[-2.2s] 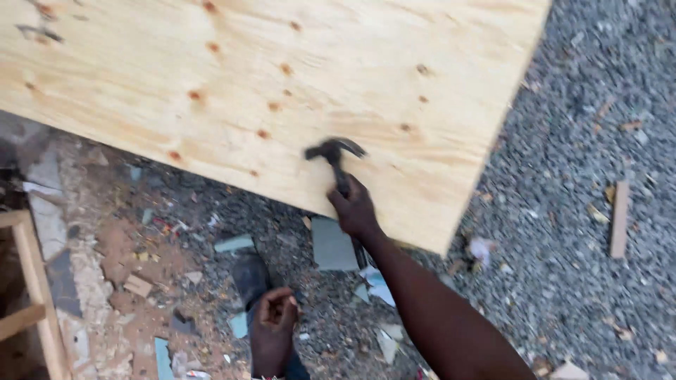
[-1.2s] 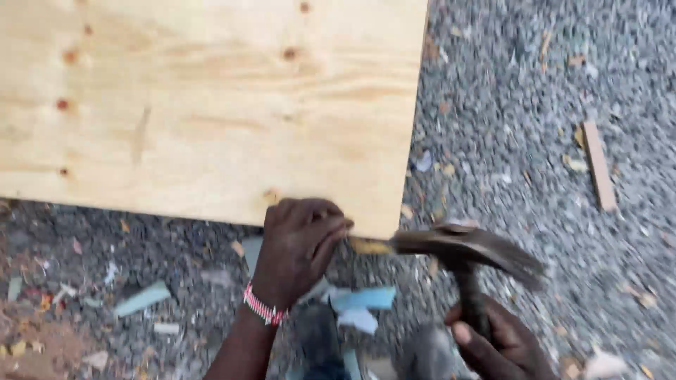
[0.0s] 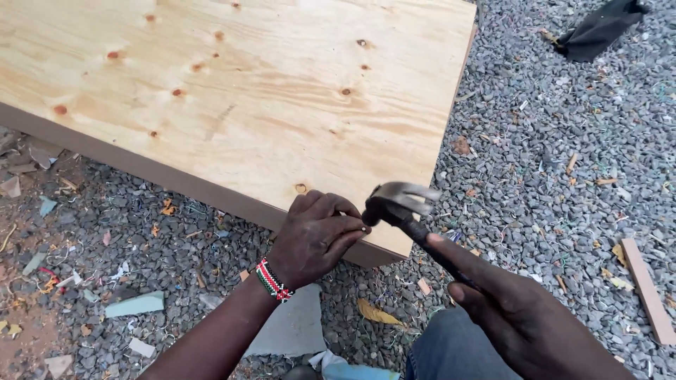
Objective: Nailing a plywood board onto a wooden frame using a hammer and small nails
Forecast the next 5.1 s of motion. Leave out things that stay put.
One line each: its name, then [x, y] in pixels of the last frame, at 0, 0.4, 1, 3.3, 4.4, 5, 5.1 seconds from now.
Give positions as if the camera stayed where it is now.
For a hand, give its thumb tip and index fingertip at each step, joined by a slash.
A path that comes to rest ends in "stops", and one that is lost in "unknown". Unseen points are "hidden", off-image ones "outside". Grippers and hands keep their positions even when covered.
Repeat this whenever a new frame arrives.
black claw hammer: [414, 230] [473, 247] [442, 281] [430, 250] [497, 210] [424, 204] [494, 195]
left hand: [363, 232]/[366, 225] [362, 237]/[368, 220] [364, 260]/[366, 183] [367, 254]/[366, 177] [365, 255]/[361, 182] stops
right hand: [456, 294]/[431, 239] [472, 285]/[478, 248] [452, 258]/[452, 272] unknown

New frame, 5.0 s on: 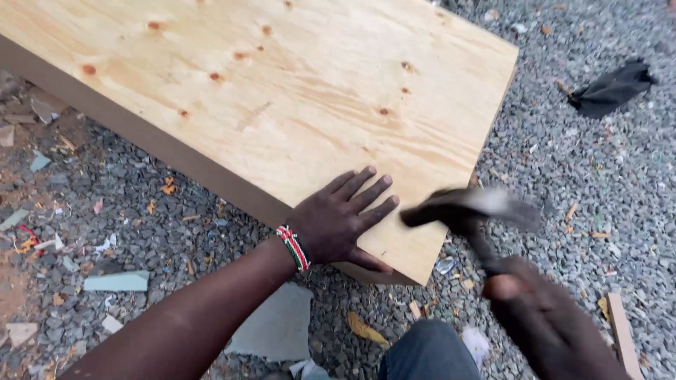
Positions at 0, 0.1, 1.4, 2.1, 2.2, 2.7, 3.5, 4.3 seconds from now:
black claw hammer: [477, 241] [567, 248] [425, 257] [389, 130] [394, 132] [408, 137] [419, 163] [365, 228]
small steel nail: hidden hidden hidden hidden hidden hidden [284, 162] [306, 206]
left hand: [387, 278]/[396, 202] [389, 279]/[395, 202] [382, 274]/[394, 199] [154, 37]/[149, 32] outside outside [280, 166]/[289, 159] [302, 209]/[305, 206]
right hand: [495, 290]/[490, 311] [539, 296]/[507, 302] [446, 301]/[462, 322] [393, 174]/[402, 192] unknown

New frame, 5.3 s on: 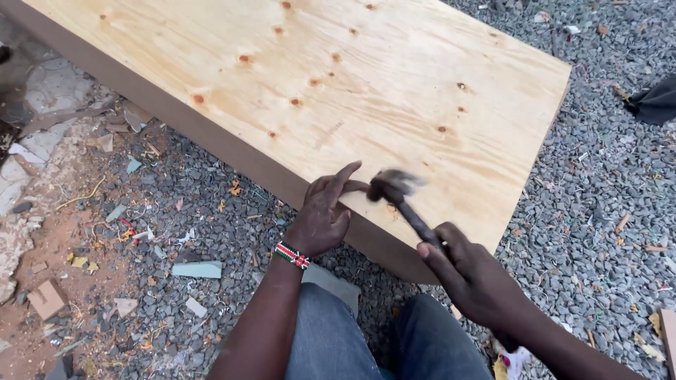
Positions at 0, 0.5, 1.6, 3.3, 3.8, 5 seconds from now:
black claw hammer: [416, 222] [407, 233] hidden hidden [414, 199] [354, 174]
small steel nail: hidden hidden hidden [233, 16] [316, 173] [318, 170]
left hand: [345, 213]/[363, 162] [339, 208]/[358, 165] [174, 4]/outside [230, 22]/[227, 19] [314, 175]/[316, 168] [316, 175]/[317, 168]
right hand: [426, 248]/[439, 257] [416, 258]/[434, 258] unknown

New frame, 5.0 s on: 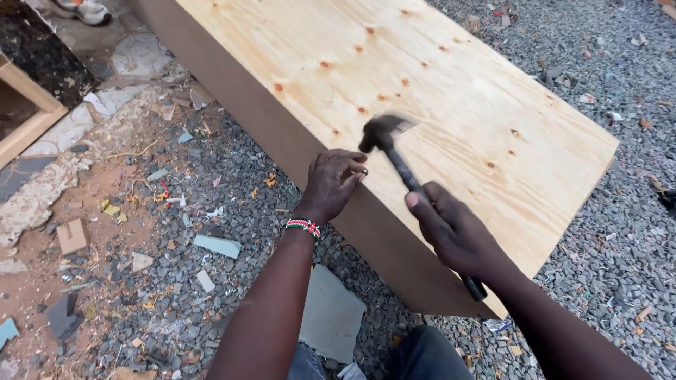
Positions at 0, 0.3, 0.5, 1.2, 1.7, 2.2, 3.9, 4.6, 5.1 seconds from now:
black claw hammer: [407, 176] [401, 196] [443, 162] [397, 201] [453, 178] [453, 182] hidden hidden [432, 204]
left hand: [362, 177]/[364, 171] [360, 178]/[362, 172] [357, 178]/[364, 163] [336, 187]/[351, 153] [333, 191]/[349, 157] [326, 178]/[339, 154] outside outside [267, 30]/[276, 27]
right hand: [415, 200]/[416, 218] [408, 212]/[414, 233] [428, 199]/[424, 216] [402, 212]/[414, 230] [440, 209]/[447, 218] [437, 217]/[447, 223] unknown

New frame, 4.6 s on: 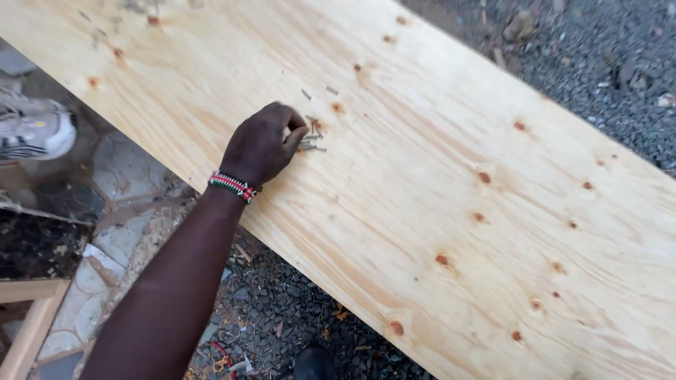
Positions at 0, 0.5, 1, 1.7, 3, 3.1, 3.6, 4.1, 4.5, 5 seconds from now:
left hand: [304, 130]/[299, 129] [398, 305]/[401, 279] outside outside outside outside outside [436, 371]/[424, 344] [344, 246]/[335, 236] [316, 160]/[323, 151]

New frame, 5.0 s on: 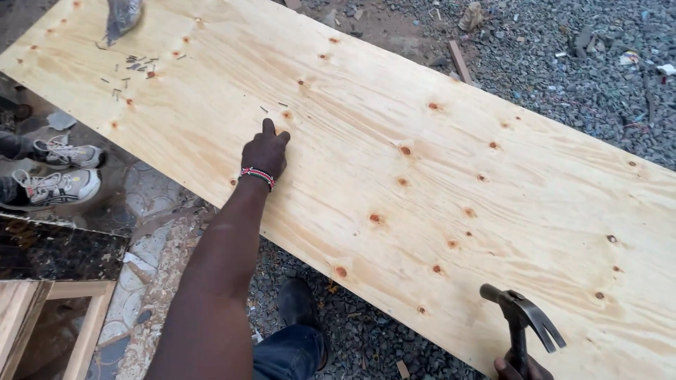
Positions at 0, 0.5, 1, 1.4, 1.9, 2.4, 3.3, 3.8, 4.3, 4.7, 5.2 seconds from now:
black claw hammer: [518, 336] [539, 351] outside outside outside outside outside outside [520, 324] [507, 301] [505, 304]
small steel nail: hidden [395, 244] [492, 374] [502, 375] outside outside hidden hidden hidden hidden hidden
left hand: [277, 150]/[282, 142] [403, 239]/[404, 232] [494, 371]/[497, 368] [505, 378]/[509, 377] outside outside outside outside [372, 246]/[369, 230] [278, 161]/[279, 155] [300, 159]/[294, 157]
right hand: [494, 359]/[506, 373] [513, 363]/outside outside outside outside outside outside outside [510, 345]/[508, 355] [485, 327]/[488, 338] [488, 329]/[490, 338]

